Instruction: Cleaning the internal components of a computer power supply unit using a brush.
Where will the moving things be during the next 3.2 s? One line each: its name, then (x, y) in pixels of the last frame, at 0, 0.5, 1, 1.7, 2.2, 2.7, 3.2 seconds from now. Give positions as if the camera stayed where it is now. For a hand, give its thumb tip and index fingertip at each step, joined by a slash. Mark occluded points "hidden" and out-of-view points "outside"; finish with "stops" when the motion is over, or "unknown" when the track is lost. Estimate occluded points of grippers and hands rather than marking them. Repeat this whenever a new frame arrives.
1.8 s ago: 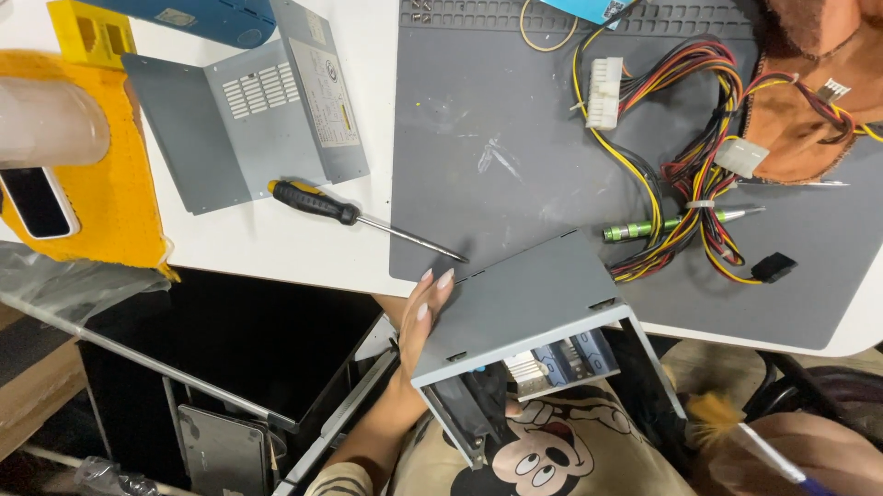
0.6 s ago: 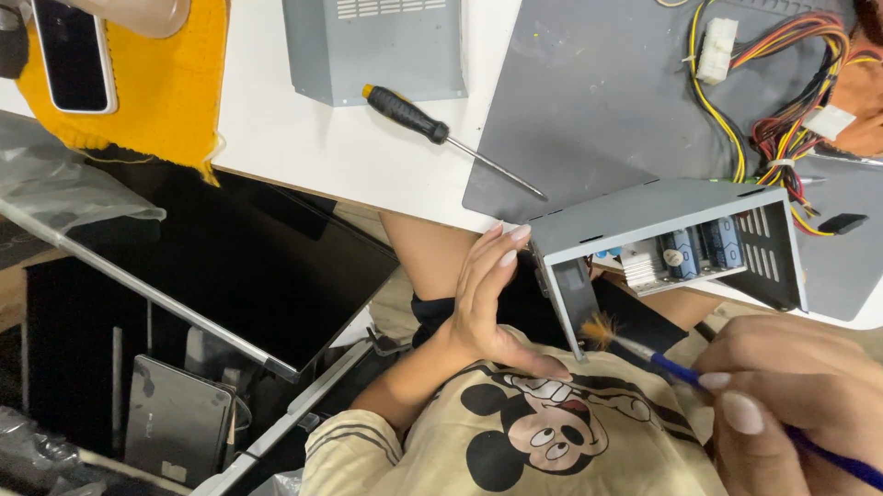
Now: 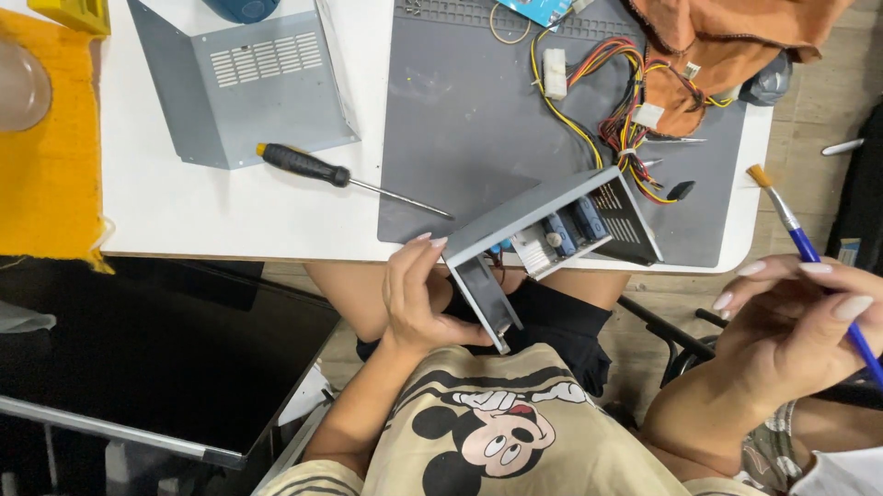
open power supply unit: (549, 251) (496, 130) (498, 124) (511, 129) stops
blue-handled brush: (821, 273) (751, 333) (728, 306) (717, 288) (750, 303) (825, 316) outside
left hand: (499, 338)/(436, 246) (451, 165)/(417, 148) (448, 131)/(434, 151) (569, 243)/(570, 199) (685, 311)/(703, 266) (776, 284)/(783, 222) (753, 294)/(716, 285)
right hand: (861, 303)/(816, 276) (715, 306)/(703, 289) (672, 282)/(653, 280) (678, 282)/(653, 277) (810, 317)/(754, 326) (790, 295)/(761, 292) outside/(850, 302)

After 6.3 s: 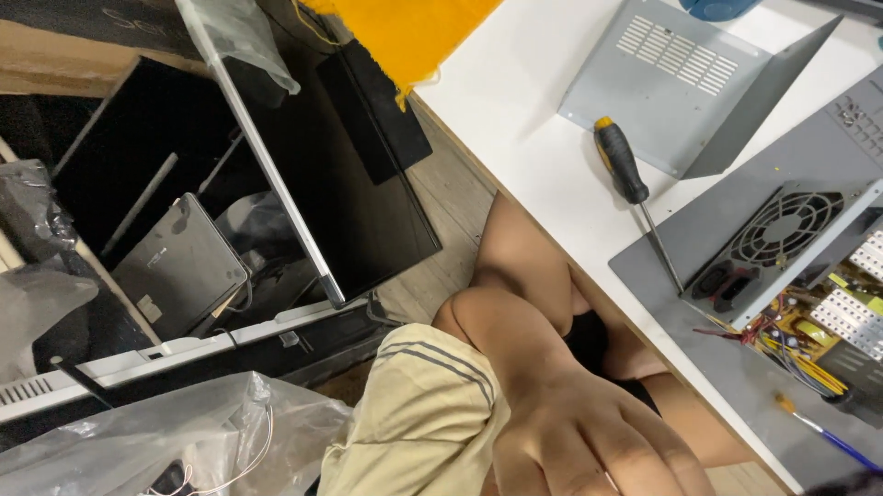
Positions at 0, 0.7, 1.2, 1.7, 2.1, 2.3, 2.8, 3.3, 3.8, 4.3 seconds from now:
blue-handled brush: (842, 445) (842, 445) (842, 445) (842, 445) (842, 445) (842, 445) (868, 445) outside outside outside
left hand: (446, 436)/(515, 418) (488, 374)/(528, 390) (409, 277)/(433, 303) (554, 239)/(562, 260) (674, 242)/(671, 243) (675, 237)/(679, 233) (691, 228)/(699, 226) (689, 223)/(678, 221) (661, 221)/(653, 218) (639, 225)/(637, 218)

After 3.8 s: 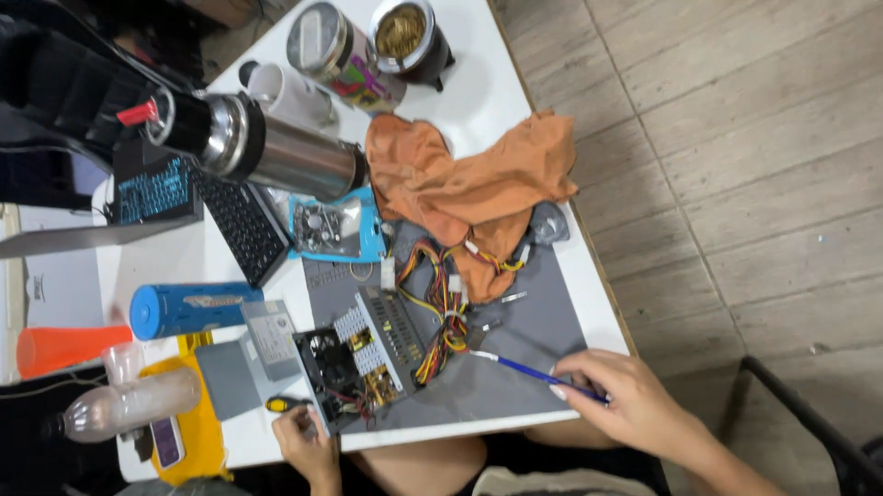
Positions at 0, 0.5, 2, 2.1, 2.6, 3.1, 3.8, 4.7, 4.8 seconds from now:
blue-handled brush: (531, 372) (536, 436) (523, 415) (516, 414) (493, 422) (535, 434) (514, 430) (548, 495) outside
multicolored cable bundle with connectors: (447, 300) (447, 300) (447, 300) (447, 300) (447, 300) (441, 287) (413, 314) (444, 319) (444, 318)
left hand: (305, 409)/(305, 410) (300, 423)/(298, 421) (414, 393)/(402, 380) (417, 390)/(404, 379) (387, 398)/(390, 381) (456, 358)/(424, 309) (387, 364)/(373, 331) (435, 397)/(416, 368) (438, 396)/(414, 369)
right hand: (559, 391)/(555, 378) (571, 463)/(559, 467) (472, 407)/(477, 401) (472, 399)/(479, 396) (474, 425)/(484, 437) (509, 421)/(516, 431) (497, 419)/(499, 433) (482, 484)/(504, 469) (472, 476)/(493, 463)

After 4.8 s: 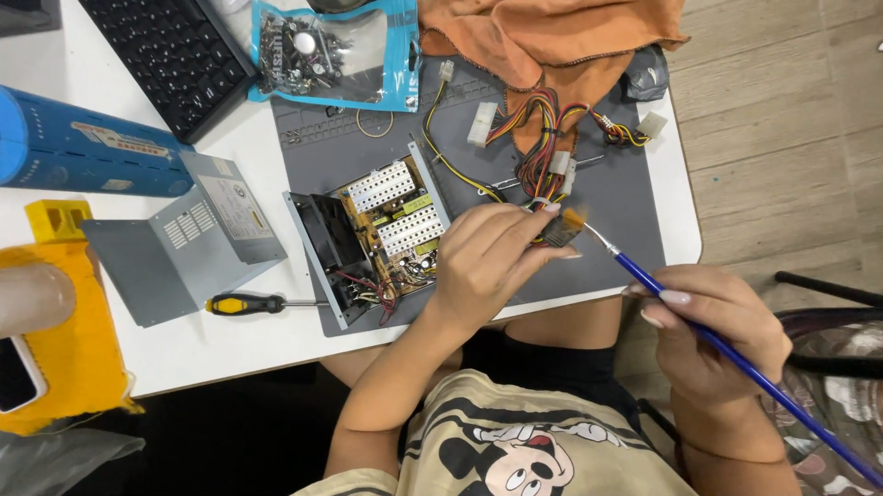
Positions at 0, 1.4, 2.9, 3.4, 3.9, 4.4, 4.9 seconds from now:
blue-handled brush: (717, 342) (717, 324) (753, 318) (749, 317) (690, 230) (658, 238) (657, 250)
left hand: (567, 247)/(549, 211) (550, 232)/(532, 219) (550, 237)/(537, 216) (549, 241)/(541, 212) (548, 242)/(533, 205) (493, 270)/(496, 237) (490, 264)/(487, 236)
right hand: (657, 319)/(686, 302) (629, 271)/(633, 293) (646, 271)/(664, 283) (651, 277)/(661, 276) (688, 216)/(670, 223) (634, 235)/(626, 243) (596, 256)/(598, 256)

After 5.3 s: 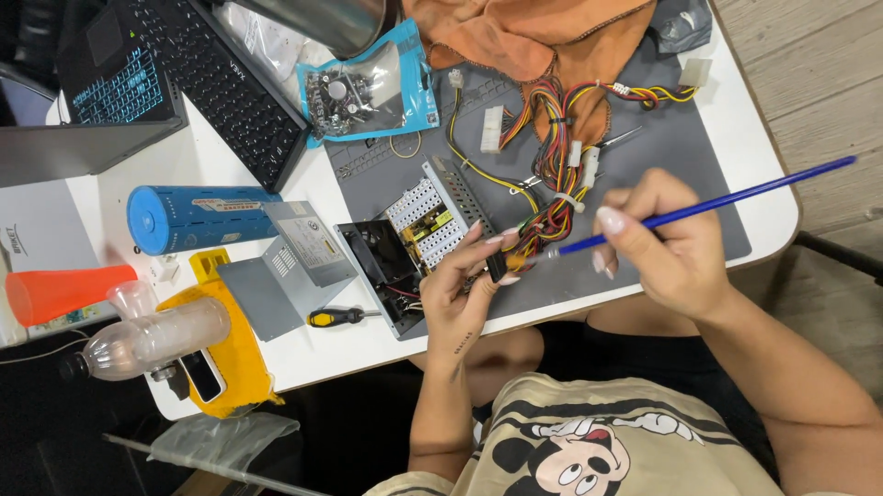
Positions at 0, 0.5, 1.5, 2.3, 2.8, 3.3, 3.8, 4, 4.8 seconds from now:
blue-handled brush: (683, 212) (692, 228) (764, 344) (730, 193) (754, 218) (721, 226) (647, 305) (645, 302) (720, 256)
multicolored cable bundle with connectors: (559, 172) (558, 171) (538, 184) (533, 176) (542, 178) (536, 178) (535, 182) (532, 183) (543, 168)
left hand: (508, 273)/(496, 245) (519, 270)/(508, 237) (570, 270)/(565, 238) (514, 232)/(501, 195) (549, 255)/(529, 212) (525, 248)/(520, 217) (511, 227)/(490, 198) (514, 226)/(492, 200) (565, 213)/(532, 157)
right hand: (601, 223)/(609, 244) (619, 233)/(622, 256) (655, 310)/(687, 315) (689, 174)/(688, 185) (684, 186)/(689, 202) (650, 201)/(659, 216) (580, 271)/(598, 286) (582, 271)/(599, 294) (679, 224)/(693, 232)

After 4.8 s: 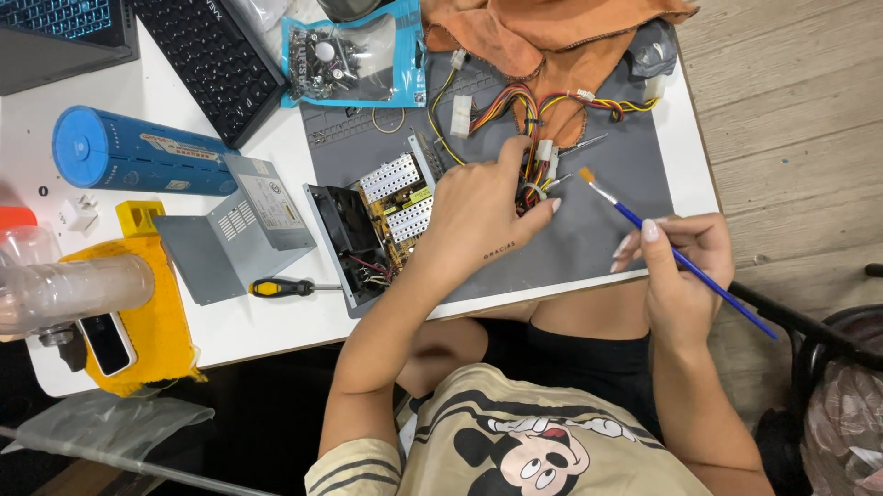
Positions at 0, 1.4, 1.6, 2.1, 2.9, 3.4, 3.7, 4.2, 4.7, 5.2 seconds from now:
blue-handled brush: (676, 255) (697, 270) (708, 265) (760, 231) (778, 149) (732, 216) (716, 216) (685, 135) (721, 149) (641, 148)
multicolored cable bundle with connectors: (533, 158) (541, 175) (543, 177) (543, 174) (542, 182) (541, 175) (540, 168) (537, 173) (531, 180) (532, 165)
left hand: (548, 203)/(523, 147) (524, 238)/(536, 181) (525, 239)/(540, 184) (545, 232)/(537, 188) (547, 228)/(551, 205) (548, 225)/(524, 181) (548, 226)/(524, 188) (541, 230)/(513, 212) (539, 231)/(505, 221) (536, 244)/(505, 187)
right hand: (645, 224)/(656, 232) (649, 252)/(666, 261) (657, 243)/(674, 253) (718, 198)/(734, 210) (710, 159)/(713, 160) (637, 229)/(644, 220) (588, 226)/(619, 238) (594, 157)/(607, 162) (630, 114)/(642, 129) (619, 138)/(600, 128)

